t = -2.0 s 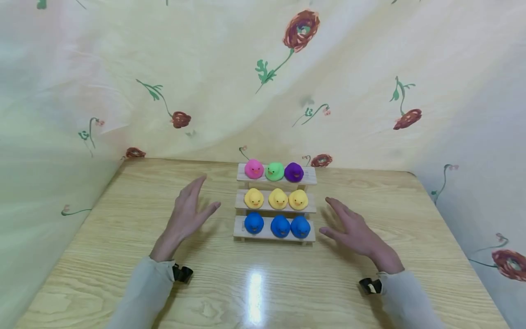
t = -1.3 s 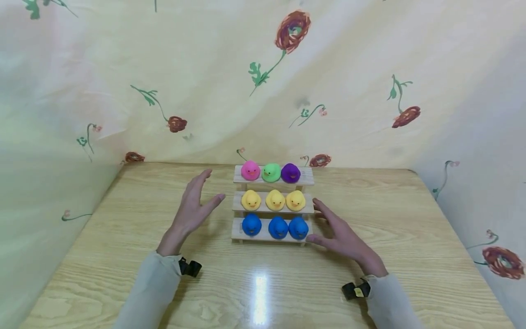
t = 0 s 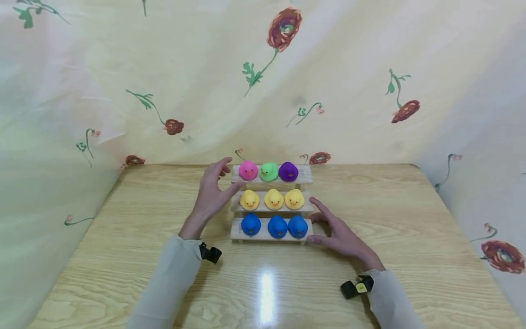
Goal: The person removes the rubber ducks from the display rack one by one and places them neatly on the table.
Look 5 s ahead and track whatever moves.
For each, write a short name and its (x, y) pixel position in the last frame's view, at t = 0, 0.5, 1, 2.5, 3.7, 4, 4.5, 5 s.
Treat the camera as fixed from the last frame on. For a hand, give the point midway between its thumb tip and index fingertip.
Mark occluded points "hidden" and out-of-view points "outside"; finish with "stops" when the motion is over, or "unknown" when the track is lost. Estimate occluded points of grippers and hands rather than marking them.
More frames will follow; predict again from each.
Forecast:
pink rubber duck: (248, 170) (248, 170) (248, 171) (241, 171) (218, 175) (216, 176) (217, 183) (219, 187)
left hand: (247, 171) (253, 170) (258, 171) (253, 170) (229, 174) (227, 177) (227, 183) (229, 188)

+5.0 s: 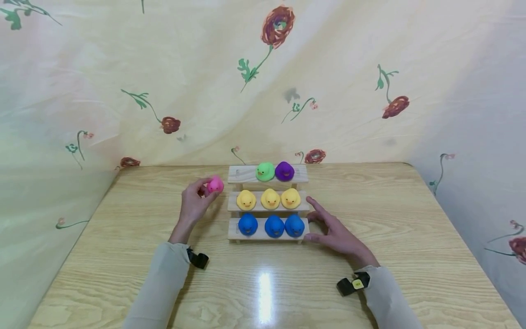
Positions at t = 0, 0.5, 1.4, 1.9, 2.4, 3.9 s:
pink rubber duck: (215, 186) (216, 190) (219, 196) stops
left hand: (225, 186) (225, 191) (226, 197) (226, 191) (229, 177) (265, 169)

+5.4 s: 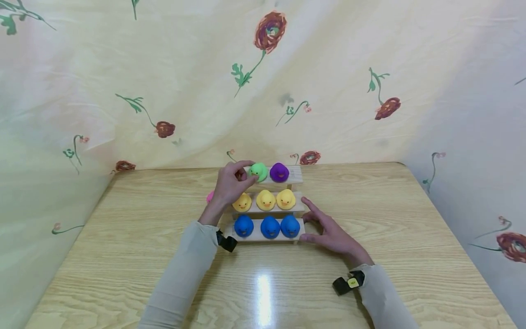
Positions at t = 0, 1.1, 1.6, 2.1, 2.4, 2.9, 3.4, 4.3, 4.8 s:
green rubber duck: (258, 172) (232, 171) (215, 173) (203, 180) (199, 185) (196, 191) (195, 193) (199, 199) (199, 198)
left hand: (265, 171) (238, 169) (222, 171) (210, 179) (206, 185) (205, 190) (203, 193) (207, 198) (206, 198)

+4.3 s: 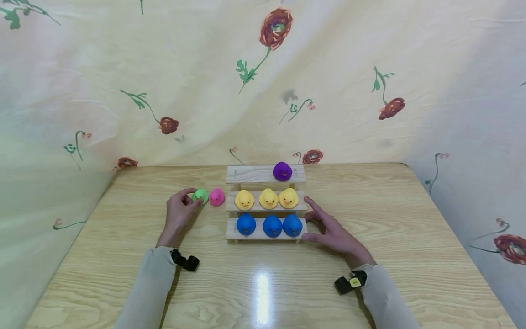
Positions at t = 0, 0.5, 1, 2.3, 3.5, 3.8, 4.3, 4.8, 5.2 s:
left hand: (208, 195) (208, 196) (207, 192) (236, 173) (271, 170) (279, 169) (291, 167) stops

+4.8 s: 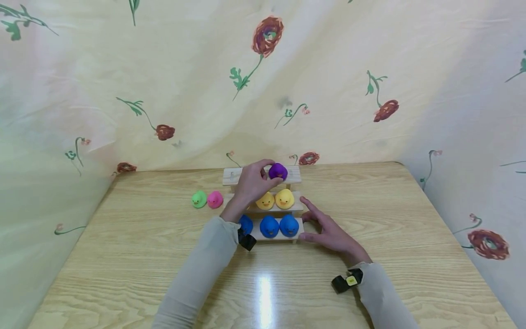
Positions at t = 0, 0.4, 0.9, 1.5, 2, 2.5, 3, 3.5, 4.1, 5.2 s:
purple rubber duck: (278, 173) (278, 172) (277, 172) (271, 171) (253, 170) (236, 167) (217, 170) (198, 176) (183, 186) (182, 198)
left hand: (289, 171) (289, 171) (289, 170) (283, 170) (265, 170) (246, 169) (226, 171) (208, 177) (193, 186) (190, 198)

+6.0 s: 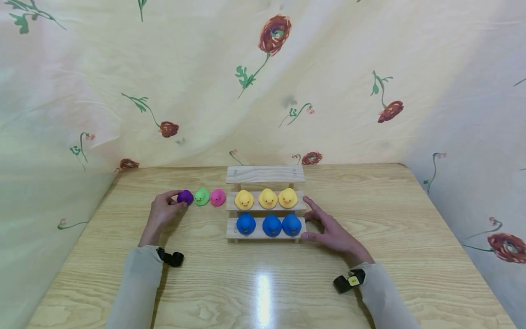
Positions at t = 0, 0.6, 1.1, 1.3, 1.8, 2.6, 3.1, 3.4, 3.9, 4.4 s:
yellow rubber duck: (244, 200) (244, 200) (244, 200) (244, 200) (244, 200) (244, 200) (245, 199) (245, 198) (244, 198) (233, 196)
left hand: (192, 197) (192, 197) (193, 190) (200, 186) (225, 189) (253, 199) (255, 200) (255, 200) (253, 198) (242, 197)

